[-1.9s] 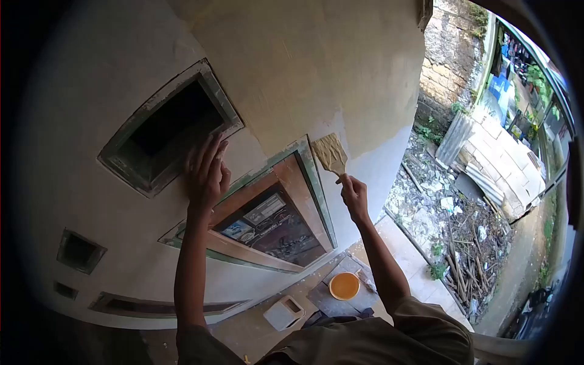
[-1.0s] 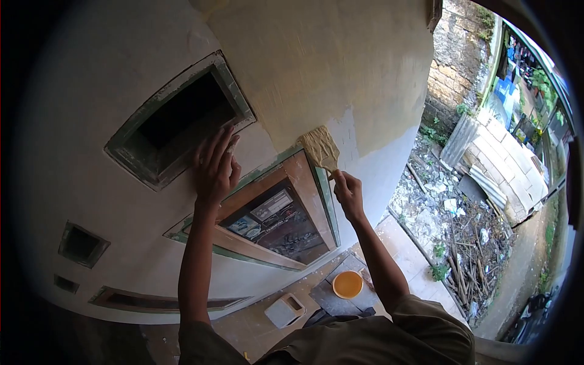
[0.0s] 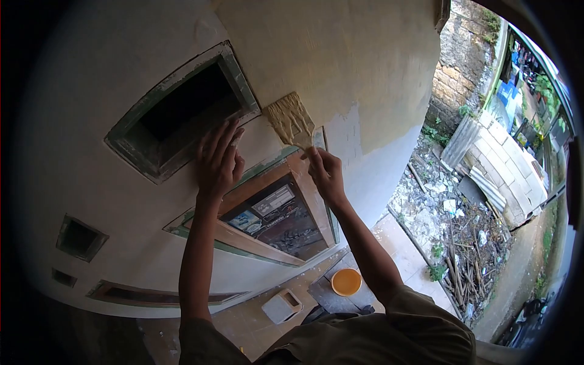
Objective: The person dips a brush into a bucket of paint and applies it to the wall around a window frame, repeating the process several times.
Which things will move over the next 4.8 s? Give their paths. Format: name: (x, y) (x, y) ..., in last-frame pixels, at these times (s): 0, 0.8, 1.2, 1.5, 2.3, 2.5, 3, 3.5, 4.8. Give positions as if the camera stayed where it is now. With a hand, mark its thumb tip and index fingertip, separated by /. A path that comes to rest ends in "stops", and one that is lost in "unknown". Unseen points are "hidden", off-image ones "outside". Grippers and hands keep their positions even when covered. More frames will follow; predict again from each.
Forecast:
wide paintbrush: (293, 123) (310, 173) (347, 257) (354, 268) (350, 282) (350, 284) (347, 285) (347, 284) (352, 283)
left hand: (232, 150)/(238, 131) (232, 151)/(239, 130) (236, 150)/(243, 131) (262, 189)/(265, 174) (326, 296)/(325, 290) (327, 294)/(325, 289) (334, 290)/(329, 285) (334, 289)/(328, 285) (330, 291)/(325, 286)
right hand: (313, 150)/(304, 163) (327, 193)/(322, 204) (355, 265)/(359, 269) (356, 278)/(362, 277) (349, 288)/(354, 288) (348, 288)/(352, 290) (347, 287)/(350, 291) (345, 286)/(347, 288) (353, 293)/(355, 298)

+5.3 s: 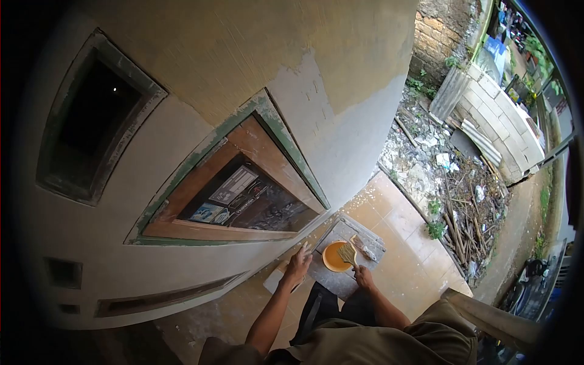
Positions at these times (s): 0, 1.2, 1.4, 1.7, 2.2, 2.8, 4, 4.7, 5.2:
wide paintbrush: (349, 255) (296, 96) (294, 97) (295, 95) (297, 91) (303, 110) (306, 122) (320, 126) (320, 132)
left hand: (309, 256)/(305, 243) (176, 124)/(176, 101) (177, 124)/(176, 95) (178, 124)/(173, 94) (178, 124)/(173, 94) (179, 125)/(174, 94) (175, 125)/(175, 99) (174, 127)/(175, 98) unknown
right hand: (355, 265)/(354, 271) (323, 123)/(316, 142) (318, 124)/(313, 142) unknown

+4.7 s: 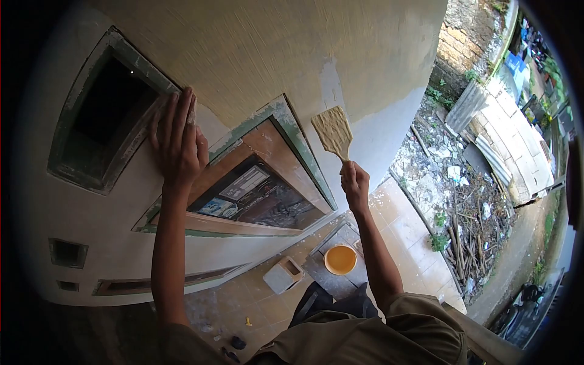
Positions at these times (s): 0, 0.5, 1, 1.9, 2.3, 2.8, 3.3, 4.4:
wide paintbrush: (335, 134) (334, 140) (313, 83) (327, 126) (317, 107) (332, 64) (348, 103) (344, 260)
right hand: (349, 160)/(341, 174) (351, 161)/(345, 178) (338, 118)/(331, 139) (345, 153)/(339, 169) (338, 138)/(332, 156) (356, 104)/(346, 125) (368, 134)/(358, 154) (344, 263)/(348, 267)

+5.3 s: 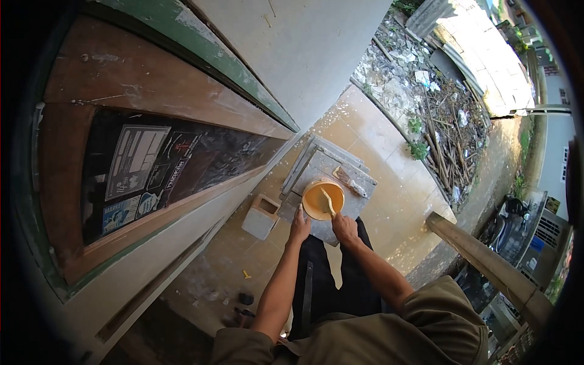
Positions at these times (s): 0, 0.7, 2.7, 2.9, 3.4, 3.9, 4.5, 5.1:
wide paintbrush: (328, 203) (338, 210) hidden hidden hidden hidden hidden outside
left hand: (309, 216)/(299, 204) (286, 235)/(274, 216) unknown
right hand: (332, 216)/(338, 221) (346, 219)/(350, 223) unknown

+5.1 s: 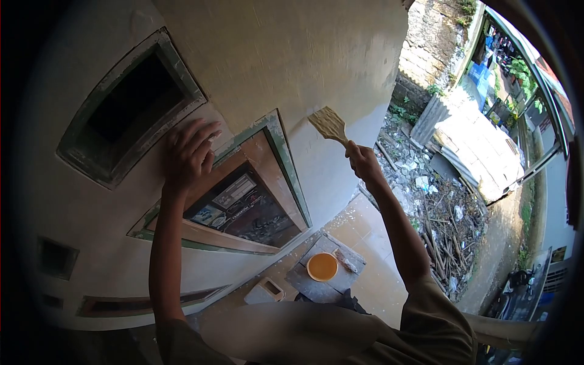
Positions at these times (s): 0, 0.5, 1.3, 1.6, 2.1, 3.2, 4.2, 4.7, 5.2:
wide paintbrush: (329, 126) (322, 125) (317, 145) (327, 115) (320, 127) (328, 246) (324, 259) (324, 267) (325, 271)
left hand: (204, 146)/(212, 137) (204, 145)/(211, 136) (204, 145)/(213, 138) (204, 146)/(212, 140) (205, 148)/(210, 142) (326, 256)/(332, 262) (326, 270)/(327, 273) (322, 281)/(322, 283) (319, 282)/(315, 281)
right hand: (350, 140)/(346, 159) (342, 141)/(340, 160) (335, 159)/(333, 176) (349, 141)/(342, 159) (340, 145)/(335, 163) (337, 254)/(330, 263) (346, 265)/(351, 264) (345, 268)/(350, 266) (344, 279)/(349, 283)

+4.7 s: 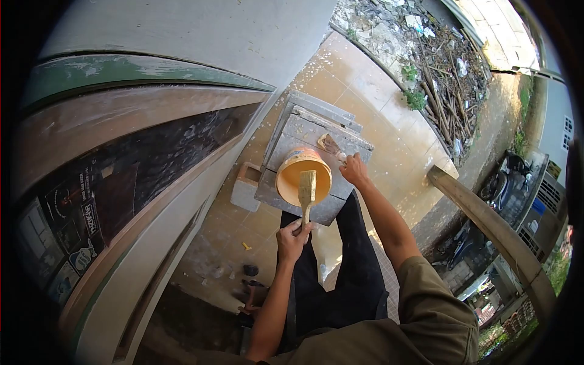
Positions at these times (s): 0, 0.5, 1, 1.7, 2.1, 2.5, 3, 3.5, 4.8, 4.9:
putty knife scraper: (334, 150) (341, 205) (332, 213) (317, 223) (318, 212) (316, 208) (315, 197) (312, 195) (320, 204) (317, 216)
left hand: (310, 224)/(311, 224) (305, 226)/(298, 224) (307, 220)/(309, 217) (292, 212)/(309, 221) (296, 210)/(307, 220) (303, 215)/(306, 223) (301, 220)/(302, 227) (303, 220)/(302, 226) (297, 219)/(299, 225) (298, 218)/(301, 225)
right hand: (343, 167)/(349, 161) (351, 223)/(359, 224) (341, 231)/(351, 234) (328, 233)/(338, 247) (324, 230)/(334, 235) (324, 222)/(336, 227) (321, 209)/(333, 214) (318, 205)/(330, 211) (327, 216)/(338, 222) (326, 226)/(337, 231)

